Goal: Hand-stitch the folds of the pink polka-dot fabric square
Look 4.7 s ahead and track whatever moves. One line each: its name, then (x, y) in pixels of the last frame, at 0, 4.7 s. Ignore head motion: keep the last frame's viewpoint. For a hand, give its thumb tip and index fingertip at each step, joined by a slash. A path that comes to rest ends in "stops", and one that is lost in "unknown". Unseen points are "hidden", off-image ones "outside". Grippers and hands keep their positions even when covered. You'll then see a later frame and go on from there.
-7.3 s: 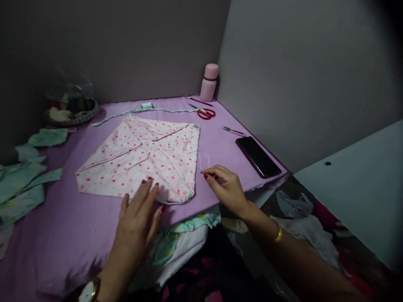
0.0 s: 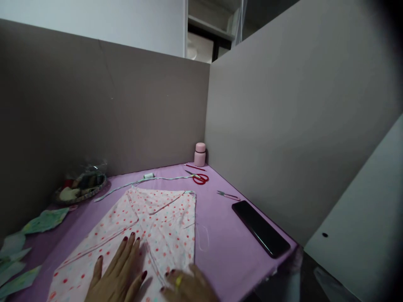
right hand: (171, 297)/(169, 280) (184, 277)/(181, 287)

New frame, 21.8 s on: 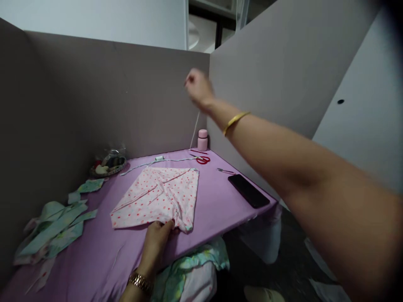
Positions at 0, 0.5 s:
sewing needle with white thread: (194, 126) (170, 203)
right hand: (198, 62)/(190, 65) (174, 204)/(171, 198)

